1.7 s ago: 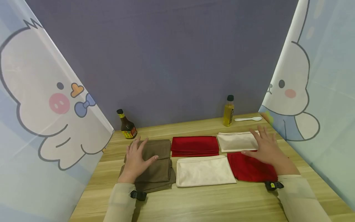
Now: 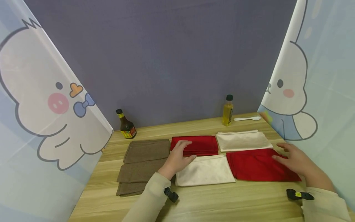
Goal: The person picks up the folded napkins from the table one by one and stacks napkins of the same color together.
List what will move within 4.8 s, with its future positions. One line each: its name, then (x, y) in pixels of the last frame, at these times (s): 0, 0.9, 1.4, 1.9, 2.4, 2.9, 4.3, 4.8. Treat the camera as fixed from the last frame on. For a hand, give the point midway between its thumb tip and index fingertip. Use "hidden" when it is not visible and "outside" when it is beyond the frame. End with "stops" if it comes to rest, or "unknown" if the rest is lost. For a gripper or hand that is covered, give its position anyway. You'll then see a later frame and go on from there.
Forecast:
left hand: (194, 151) (216, 157) (226, 159) (232, 160) (235, 161) (235, 161) (238, 161) (239, 157)
right hand: (280, 154) (283, 159) (283, 161) (283, 162) (283, 163) (283, 162) (284, 154) (285, 151)

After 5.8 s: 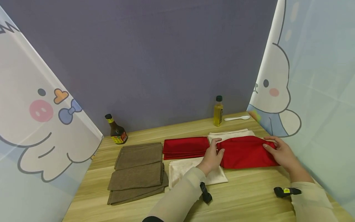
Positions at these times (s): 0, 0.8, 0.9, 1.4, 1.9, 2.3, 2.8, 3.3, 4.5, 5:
folded red napkin: (248, 153) (247, 153) (247, 152) (246, 149) (242, 146) (238, 143) (236, 141) stops
left hand: (226, 146) (228, 152) (227, 151) (226, 148) (224, 146) (220, 144) (219, 143) (219, 143) (220, 144) (217, 144)
right hand: (268, 143) (270, 145) (269, 145) (268, 142) (266, 140) (259, 135) (256, 133) (256, 131) (258, 130) (253, 127)

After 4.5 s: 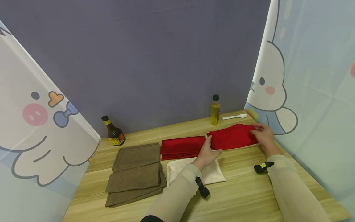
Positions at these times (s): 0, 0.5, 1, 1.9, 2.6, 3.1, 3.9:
folded red napkin: (234, 137) (232, 137) (232, 138) (233, 134) (228, 129) (220, 127) (198, 132)
left hand: (217, 143) (215, 143) (222, 153) (217, 146) (210, 138) (200, 135) (181, 138)
right hand: (255, 129) (250, 125) (249, 124) (251, 120) (248, 117) (238, 117) (217, 122)

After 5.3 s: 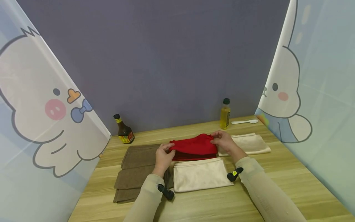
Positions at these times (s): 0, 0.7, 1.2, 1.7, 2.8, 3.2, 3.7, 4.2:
folded cream napkin: (201, 175) (201, 175) (201, 175) (201, 175) (201, 175) (201, 175) (201, 175) (206, 181)
left hand: (174, 149) (175, 153) (174, 154) (175, 153) (176, 163) (176, 165) (179, 169) (180, 172)
right hand: (212, 141) (213, 143) (213, 145) (214, 146) (223, 153) (223, 157) (223, 161) (222, 165)

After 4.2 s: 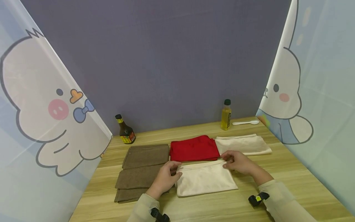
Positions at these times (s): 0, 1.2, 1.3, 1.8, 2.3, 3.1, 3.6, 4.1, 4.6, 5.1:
folded cream napkin: (206, 179) (207, 182) (207, 182) (207, 181) (207, 181) (205, 176) (205, 174) (206, 171) (207, 169) (207, 166)
left hand: (181, 172) (183, 178) (183, 178) (183, 180) (182, 181) (182, 169) (181, 169) (182, 168) (182, 166) (181, 164)
right hand: (223, 165) (225, 172) (225, 172) (225, 173) (225, 171) (221, 164) (223, 163) (225, 163) (227, 162) (227, 158)

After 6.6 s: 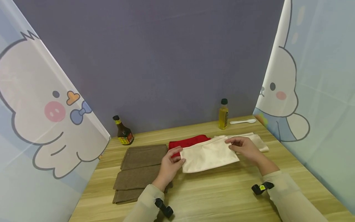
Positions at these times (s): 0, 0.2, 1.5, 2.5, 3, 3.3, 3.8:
folded cream napkin: (209, 155) (209, 154) (217, 146) (224, 144) (226, 144) (228, 144) (229, 143)
left hand: (183, 157) (185, 155) (193, 146) (201, 144) (203, 144) (205, 144) (207, 143)
right hand: (229, 147) (230, 144) (236, 137) (243, 136) (247, 135) (249, 135) (251, 135)

